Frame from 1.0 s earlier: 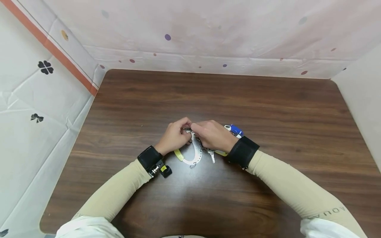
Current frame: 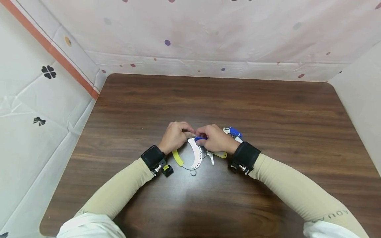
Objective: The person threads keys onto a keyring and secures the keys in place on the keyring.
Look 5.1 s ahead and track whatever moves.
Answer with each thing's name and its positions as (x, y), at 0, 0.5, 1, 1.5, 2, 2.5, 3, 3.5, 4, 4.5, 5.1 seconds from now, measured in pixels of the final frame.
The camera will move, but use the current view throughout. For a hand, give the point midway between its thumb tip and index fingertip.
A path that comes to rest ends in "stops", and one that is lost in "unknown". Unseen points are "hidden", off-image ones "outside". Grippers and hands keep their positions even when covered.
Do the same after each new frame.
key with blue tag: (199, 139) (203, 139) (202, 140) (204, 142) (206, 140) (207, 142) (207, 145) (207, 145) stops
left hand: (195, 134) (198, 137) (196, 138) (199, 140) (201, 140) (202, 144) (201, 143) (202, 145) (203, 145) (200, 145) (204, 146)
right hand: (198, 143) (200, 143) (199, 144) (201, 146) (203, 145) (203, 146) (204, 151) stops

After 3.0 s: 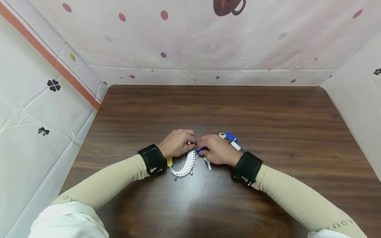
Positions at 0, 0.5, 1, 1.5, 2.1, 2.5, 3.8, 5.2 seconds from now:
key with yellow tag: (209, 163) (209, 163) (209, 163) (209, 163) (209, 163) (209, 163) (209, 163) (202, 170)
left hand: (197, 147) (197, 149) (199, 150) (195, 150) (200, 151) (198, 151) (195, 151) (196, 162)
right hand: (200, 155) (200, 154) (202, 155) (204, 155) (202, 153) (203, 158) (207, 152) (205, 162)

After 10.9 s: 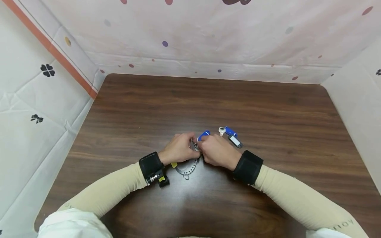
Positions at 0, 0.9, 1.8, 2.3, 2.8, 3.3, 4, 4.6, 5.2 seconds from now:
right hand: (203, 151) (202, 149) (207, 138) (203, 140) (203, 140) (205, 139) (204, 138) (204, 139) (203, 142)

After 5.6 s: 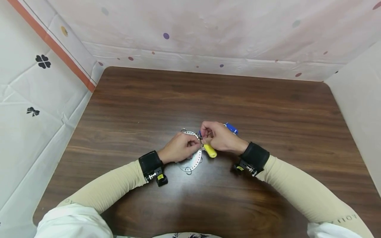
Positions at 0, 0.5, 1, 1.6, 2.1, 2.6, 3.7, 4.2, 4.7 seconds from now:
key with blue tag: (201, 134) (206, 127) (203, 131) stops
key with yellow tag: (209, 149) (206, 149) (207, 149) (207, 155) (199, 154) (201, 153) (198, 149) (197, 148) hidden
right hand: (206, 141) (205, 145) (207, 145) (206, 143) (206, 152) (205, 150) (204, 148) (209, 150) (209, 150)

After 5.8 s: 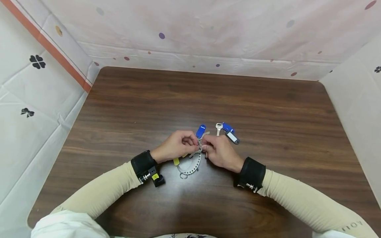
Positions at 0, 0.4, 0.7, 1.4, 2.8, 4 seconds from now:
large perforated metal keyring with yellow grip: (188, 156) (189, 156) (189, 157) (190, 156) (183, 148) (187, 149)
left hand: (199, 149) (198, 152) (198, 154) (199, 154) (197, 161) (195, 158)
right hand: (204, 150) (202, 150) (206, 151) (208, 152) (222, 123) (205, 157)

